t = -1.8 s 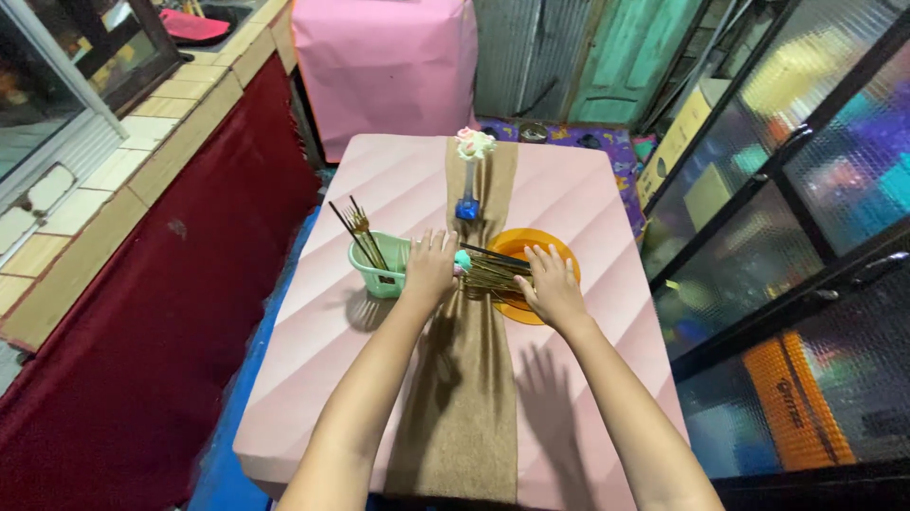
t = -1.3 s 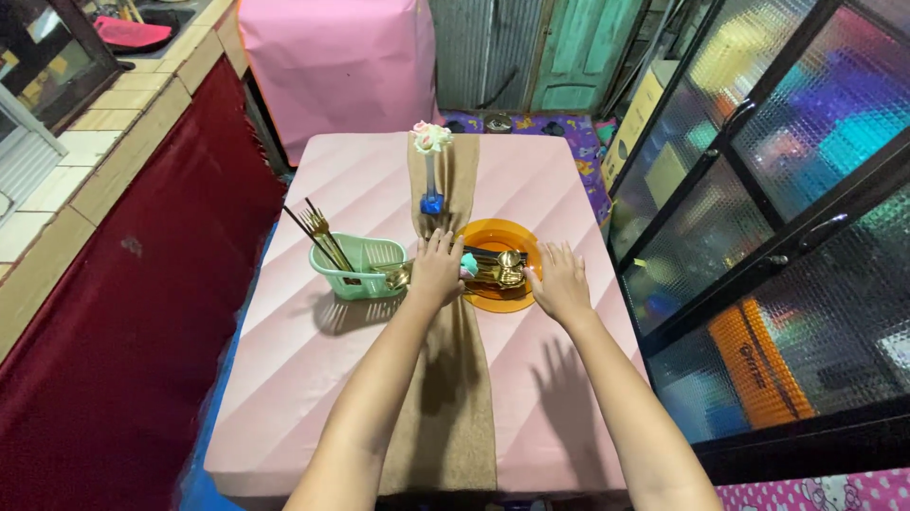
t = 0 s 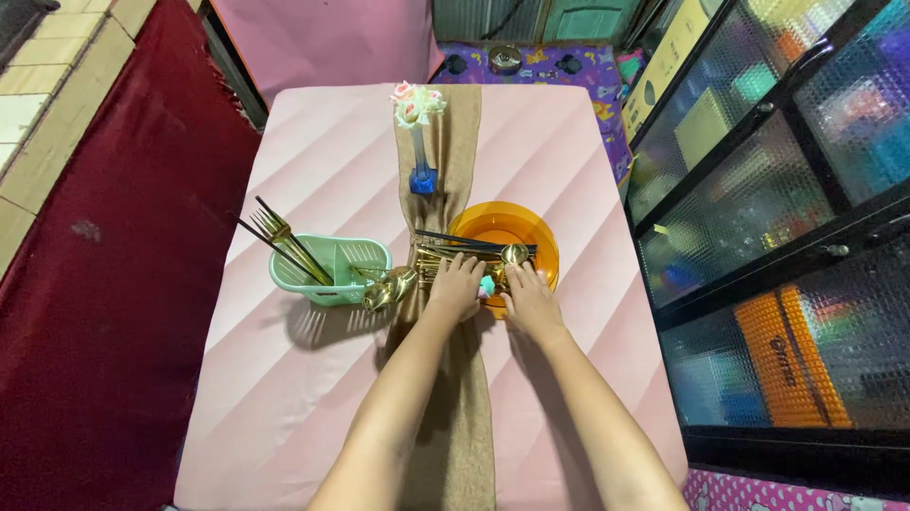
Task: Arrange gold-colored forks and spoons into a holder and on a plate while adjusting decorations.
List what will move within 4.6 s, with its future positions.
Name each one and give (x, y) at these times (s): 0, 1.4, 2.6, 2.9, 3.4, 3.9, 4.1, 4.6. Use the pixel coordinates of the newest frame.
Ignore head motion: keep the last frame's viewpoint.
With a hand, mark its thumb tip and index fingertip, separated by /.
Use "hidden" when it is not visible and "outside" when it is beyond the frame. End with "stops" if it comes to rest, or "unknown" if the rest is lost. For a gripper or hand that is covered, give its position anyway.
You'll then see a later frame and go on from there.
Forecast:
pink and green cloth: (485, 288) (497, 297) (492, 340) (482, 350) (463, 317) (464, 333) (464, 320) (466, 330)
gold fork: hidden hidden (530, 323) (523, 335) (516, 344) (516, 346) (516, 348) (511, 354)
left hand: (473, 304)/(480, 259) (486, 301)/(493, 282) (505, 358)/(515, 343) (496, 339)/(468, 332) (453, 288)/(459, 301) (433, 315)/(467, 332) (439, 320)/(448, 331) (478, 349)/(480, 330)
right hand: (502, 294)/(509, 264) (553, 309)/(541, 292) (527, 322)/(518, 316) (527, 328)/(516, 325) (508, 346)/(498, 344) (514, 349)/(511, 349) (508, 350)/(507, 349) (501, 356)/(503, 360)

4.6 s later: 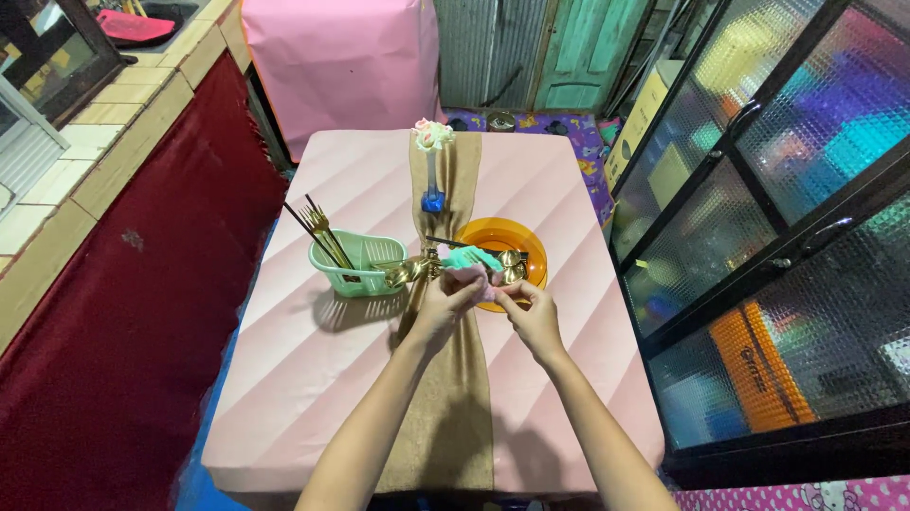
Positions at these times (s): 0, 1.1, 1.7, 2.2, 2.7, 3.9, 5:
pink and green cloth: (469, 270) (468, 275) (466, 280) (459, 284) stops
gold fork: (502, 292) (497, 300) (494, 302) (493, 307) (495, 305) (485, 306) (477, 310)
left hand: (477, 281)/(479, 273) (473, 275)/(479, 282) (477, 300)/(474, 280) (468, 276)/(471, 279) (465, 289)/(469, 290) (463, 298)/(468, 286) (453, 312)/(458, 304)
right hand: (495, 292)/(496, 298) (486, 300)/(487, 305) (491, 305)/(488, 309) (490, 308)/(489, 314) (496, 307)/(493, 311) (482, 312)/(484, 319) (476, 317)/(475, 320)

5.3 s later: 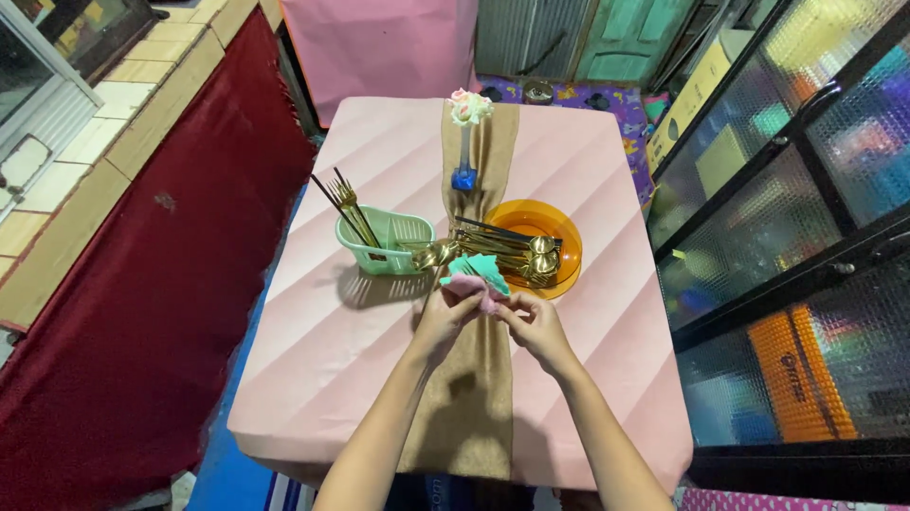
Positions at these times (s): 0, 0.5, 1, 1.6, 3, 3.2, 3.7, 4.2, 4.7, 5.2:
pink and green cloth: (476, 280) (478, 274) (475, 273) (468, 274) (447, 262) (446, 260) (450, 263) (438, 258) (463, 265) (457, 262)
gold fork: (502, 304) (506, 301) (504, 301) (503, 299) (508, 276) (507, 274) (513, 277) (523, 283) (526, 281) (519, 287)
left hand: (479, 295)/(480, 283) (500, 282)/(493, 279) (499, 281)/(491, 279) (470, 260)/(469, 261) (452, 253)/(453, 249) (450, 247)/(454, 254) (463, 251)/(455, 251) (434, 248)/(451, 251) (466, 269)/(474, 262) (470, 261)/(460, 246)
right hand: (496, 307)/(498, 311) (502, 301)/(501, 306) (501, 304)/(499, 306) (499, 306)/(496, 309) (543, 281)/(535, 278) (561, 269)/(545, 256) (535, 280)/(538, 283) (555, 286)/(569, 292) (547, 285)/(563, 299) (538, 295)/(549, 305)

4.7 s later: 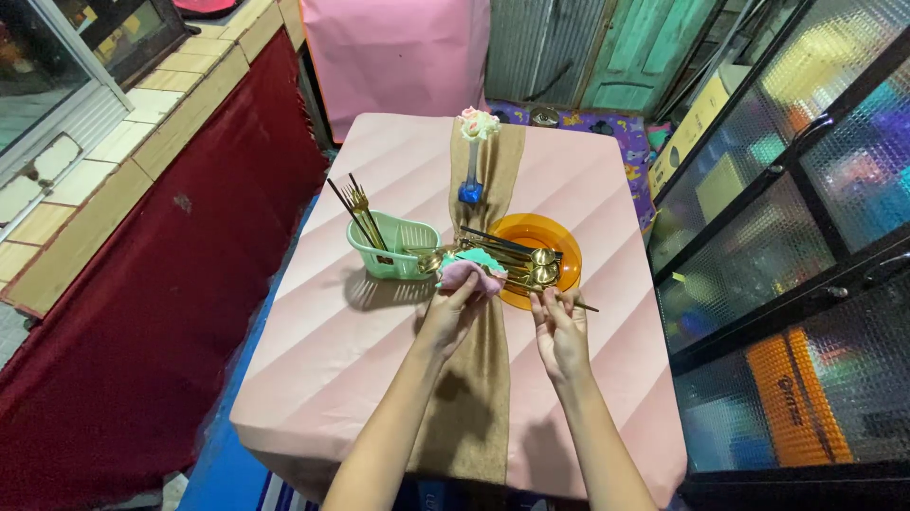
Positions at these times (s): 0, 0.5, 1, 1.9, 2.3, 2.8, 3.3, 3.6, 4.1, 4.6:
pink and green cloth: (471, 271) (466, 269) (459, 267) (454, 264) (473, 270) (456, 261) (472, 266) (456, 258) (468, 268) (445, 258)
left hand: (474, 275)/(482, 269) (478, 268)/(468, 254) (474, 268)/(470, 262) (468, 264)/(466, 260) (482, 264)/(480, 260) (468, 259)/(468, 256) (483, 259)/(480, 259) (472, 256)/(469, 255) (471, 262)/(470, 261) (462, 256)/(459, 253)
right hand: (550, 294)/(565, 308) (542, 303)/(552, 313) (555, 296)/(567, 305) (549, 293)/(562, 304) (543, 289)/(556, 298) (549, 285)/(562, 295) (544, 288)/(557, 298) (547, 288)/(561, 300) (537, 288)/(548, 298) (542, 287)/(557, 299)

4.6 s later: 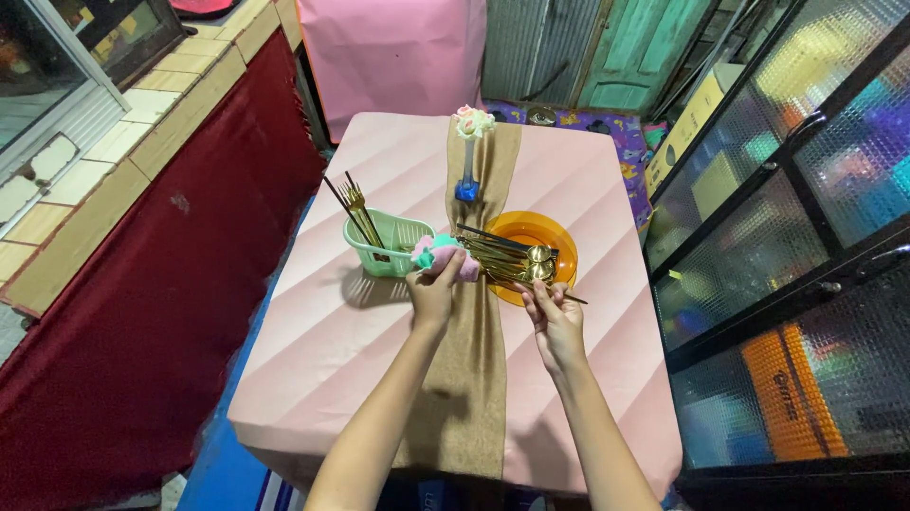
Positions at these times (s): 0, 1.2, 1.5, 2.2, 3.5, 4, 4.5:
pink and green cloth: (444, 257) (469, 266) (457, 262) (461, 263) (465, 273) (476, 279) (498, 280)
left hand: (461, 255)/(457, 252) (480, 262)/(480, 258) (467, 259)/(465, 254) (471, 259)/(467, 253) (475, 270)/(474, 266) (488, 276)/(481, 266) (483, 275)/(494, 276)
right hand: (540, 286)/(555, 298) (535, 287)/(542, 297) (537, 288)/(545, 294) (546, 290)/(563, 298) (527, 294)/(544, 303) (521, 290)/(531, 286) (514, 279)/(504, 275)

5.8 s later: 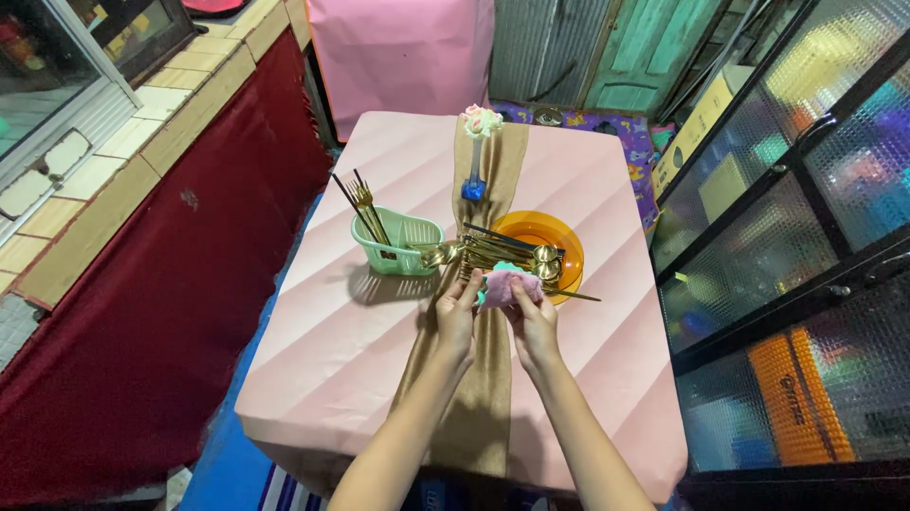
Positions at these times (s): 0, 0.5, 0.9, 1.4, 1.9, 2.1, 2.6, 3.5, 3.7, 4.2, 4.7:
pink and green cloth: (509, 287) (558, 284) (557, 285) (509, 293) (568, 297) (583, 301) (561, 329) (536, 272) (535, 269) (535, 254) (522, 248)
gold fork: (535, 288) (509, 282) (513, 286) (541, 298) (520, 290) (515, 287) (503, 290) (491, 281) (491, 283) (497, 265) (484, 262)
left hand: (475, 273)/(485, 281) (452, 263)/(457, 271) (459, 268)/(465, 278) (479, 282)/(486, 293) (464, 274)/(467, 283) (456, 272)/(463, 286) (464, 257)/(469, 269) (498, 240)/(497, 240) (501, 241)/(500, 240) (495, 247)/(495, 238) (480, 241)/(479, 235)
right hand: (518, 284)/(515, 275) (573, 282)/(568, 275) (572, 286)/(567, 278) (517, 290)/(512, 282) (582, 296)/(579, 286) (595, 299)/(590, 290) (560, 320)/(560, 312) (514, 260)/(509, 257) (511, 255)/(511, 259) (513, 244)/(513, 248) (498, 239)/(499, 244)

